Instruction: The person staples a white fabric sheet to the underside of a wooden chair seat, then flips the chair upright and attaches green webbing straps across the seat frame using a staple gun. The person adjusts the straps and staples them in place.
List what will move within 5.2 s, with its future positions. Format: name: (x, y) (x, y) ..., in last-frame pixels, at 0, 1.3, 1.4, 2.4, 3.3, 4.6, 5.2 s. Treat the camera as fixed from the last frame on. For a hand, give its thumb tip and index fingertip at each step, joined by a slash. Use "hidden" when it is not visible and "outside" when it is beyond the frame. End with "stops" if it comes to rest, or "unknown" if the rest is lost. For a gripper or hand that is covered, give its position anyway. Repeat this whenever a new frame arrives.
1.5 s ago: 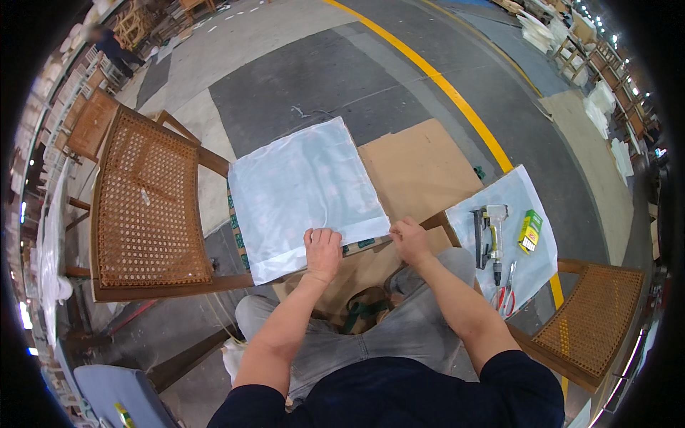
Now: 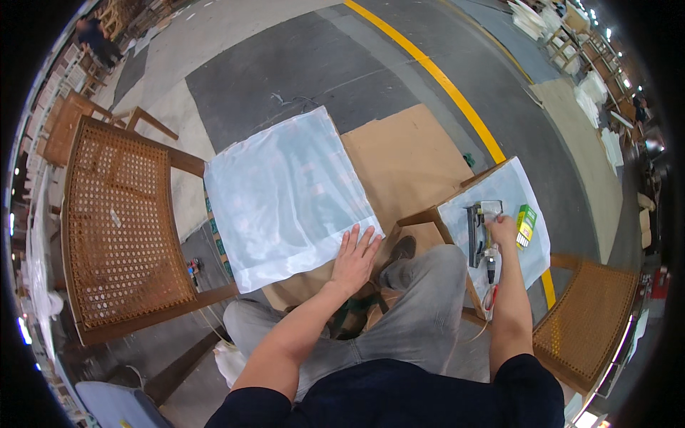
cane-back wooden chair with green seat webbing: (134, 225) (134, 225) (134, 225) (127, 242) (156, 140) (163, 140) (163, 140)
white fabric sheet: (289, 198) (287, 207) (287, 208) (282, 200) (289, 208) (283, 212) (277, 214)
grey pneumatic staple gun: (485, 223) (390, 234) (389, 233) (418, 208) (445, 240) (301, 277) (289, 285)
left hand: (374, 256)/(381, 234) (371, 263)/(381, 240) (371, 263)/(382, 240) (262, 261)/(275, 256) (239, 243)/(245, 256) (282, 262)/(278, 279) (281, 264)/(279, 273)
right hand: (487, 220)/(495, 221) (406, 241)/(382, 225) (405, 238)/(382, 223) (416, 219)/(418, 202) (441, 255)/(442, 221) (340, 273)/(301, 256) (321, 265)/(288, 278)

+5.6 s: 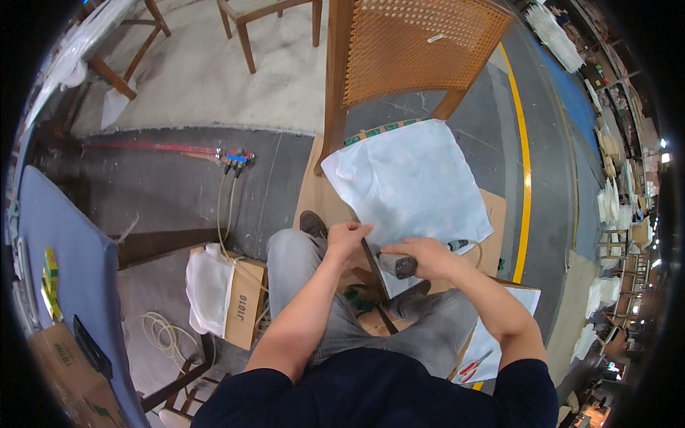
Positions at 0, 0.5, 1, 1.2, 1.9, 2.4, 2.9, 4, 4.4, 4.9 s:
white fabric sheet: (410, 195) (426, 204) (410, 196) (412, 198) (411, 195) (410, 192) (407, 192) (407, 192) (403, 192) (414, 197)
grey pneumatic staple gun: (399, 264) (428, 277) (430, 272) (437, 272) (413, 231) (394, 228) (390, 228) (384, 229) (423, 196) (428, 202)
left hand: (368, 223)/(360, 232) (374, 188)/(375, 191) (356, 185)/(344, 192) (357, 182)/(352, 187) (361, 202)/(352, 209) (362, 204)/(353, 214) (360, 205)/(353, 211) (361, 212)/(351, 216) (352, 178)/(346, 185) (361, 182)/(357, 183)
right hand: (415, 269)/(386, 251) (429, 288)/(415, 259) (432, 283)/(423, 256) (435, 284)/(429, 254) (414, 246)/(400, 217) (399, 238)/(380, 216) (398, 238)/(376, 217) (398, 236)/(372, 220) (418, 202)/(418, 198) (369, 157)/(366, 142)

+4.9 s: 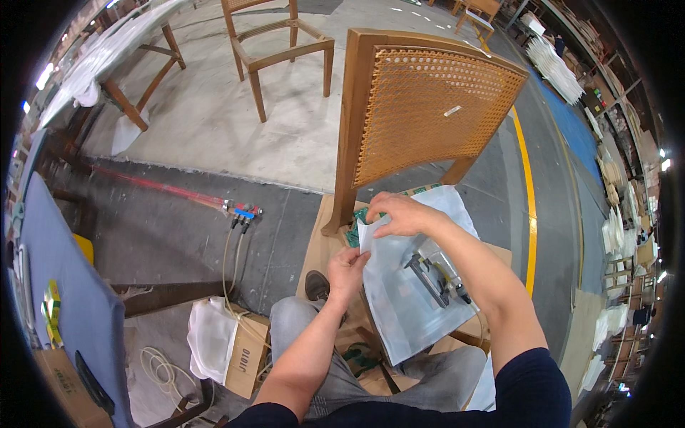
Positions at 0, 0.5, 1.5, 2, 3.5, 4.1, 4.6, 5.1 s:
white fabric sheet: (417, 270) (411, 270) (420, 269) (404, 264) (401, 268) (406, 267) (403, 271) (401, 273)
grey pneumatic staple gun: (433, 273) (433, 273) (428, 260) (382, 263) (414, 256) (413, 247) (368, 222) (363, 224)
left hand: (366, 255)/(361, 254) (371, 251)/(363, 246) (354, 234)/(347, 240) (350, 235)/(346, 235) (348, 233)/(350, 236) (339, 229)/(338, 230) stops
right hand: (374, 232)/(372, 215) (355, 230)/(357, 224) (430, 270)/(438, 251) (396, 280)/(377, 256) (393, 226)/(399, 216) (409, 255)/(412, 235) (368, 242)/(370, 222) (363, 244)/(361, 220)

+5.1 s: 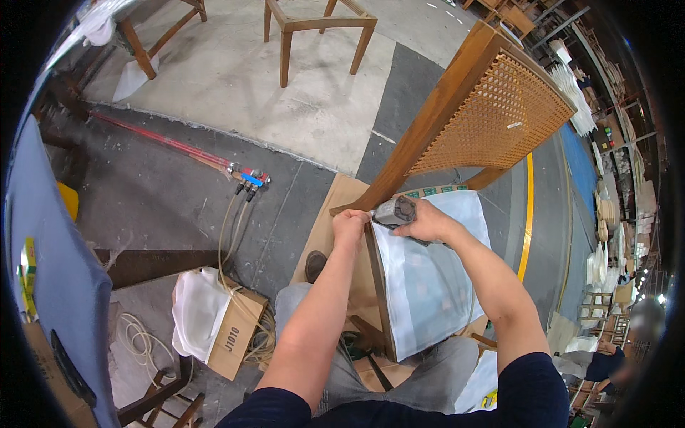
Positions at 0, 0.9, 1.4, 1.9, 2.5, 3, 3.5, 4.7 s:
cane-back wooden chair with green seat webbing: (484, 126) (480, 128) (460, 122) (485, 131) (494, 124) (471, 116) (505, 99) (431, 93)
white fabric sheet: (430, 270) (428, 271) (438, 266) (457, 285) (460, 279) (439, 272) (468, 256) (453, 270)
grey pneumatic staple gun: (396, 213) (395, 234) (508, 272) (488, 390) (481, 384) (476, 386) (485, 387) (485, 387)
left hand: (367, 213)/(364, 212) (383, 244)/(369, 221) (368, 226)/(366, 220) (390, 262)/(388, 262) (397, 303)/(390, 290) (390, 294)/(384, 269) (391, 149)/(363, 155) (497, 28)/(444, 20)
right hand: (392, 233)/(392, 207) (399, 253)/(386, 226) (488, 282)/(494, 264) (502, 376)/(495, 375) (482, 374)/(480, 374) (487, 364)/(492, 364) (468, 311)/(458, 307) (456, 316)/(436, 304)

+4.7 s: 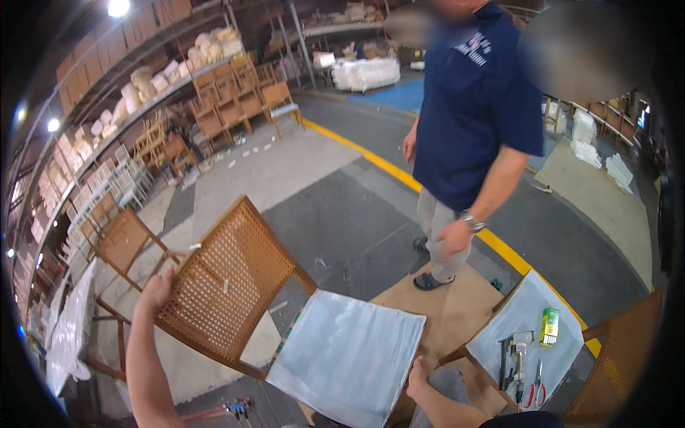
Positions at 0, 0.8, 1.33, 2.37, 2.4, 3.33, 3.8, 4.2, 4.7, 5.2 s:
cane-back wooden chair with green seat webbing: (233, 287) (238, 306) (205, 298) (65, 304) (66, 301) (47, 275) (53, 267) (61, 287) (71, 301) (74, 320)
white fabric sheet: (348, 356) (349, 352) (338, 341) (114, 288) (115, 285) (87, 296) (92, 306) (106, 311) (121, 312) (128, 324)
cane-back wooden chair with open seat frame: (128, 246) (128, 246) (128, 246) (128, 246) (128, 246) (112, 239) (118, 245) (115, 224) (122, 204) (125, 204)
left hand: (172, 264)/(170, 282) (178, 282)/(184, 304) (162, 275)/(162, 292) (37, 282)/(40, 291) (41, 273)/(44, 281) (43, 324)/(47, 331) (61, 319)/(63, 327) (67, 306)/(70, 313) (81, 317)/(84, 324) (88, 350)/(91, 355)
right hand: (422, 354)/(406, 361) (428, 357)/(411, 367) (417, 317)/(394, 327) (321, 229)/(338, 245) (318, 218)/(335, 234) (116, 231)/(112, 223) (123, 232)/(122, 230) (127, 201)/(127, 194) (132, 182)/(132, 171) (132, 185)/(134, 175)

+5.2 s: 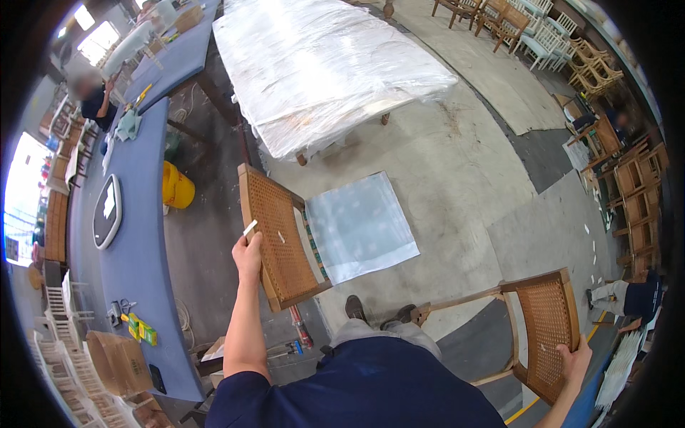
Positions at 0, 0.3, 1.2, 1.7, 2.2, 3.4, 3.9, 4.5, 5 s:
cane-back wooden chair with green seat webbing: (280, 238) (276, 245) (314, 347) stops
cane-back wooden chair with open seat frame: (533, 334) (538, 325) (504, 349) outside outside outside stops
left hand: (259, 232)/(258, 230) (257, 228)/(254, 228) outside outside outside outside outside outside outside
right hand: (558, 344)/(575, 336) (564, 346)/(584, 332) (540, 364)/(549, 345) outside outside outside outside outside outside

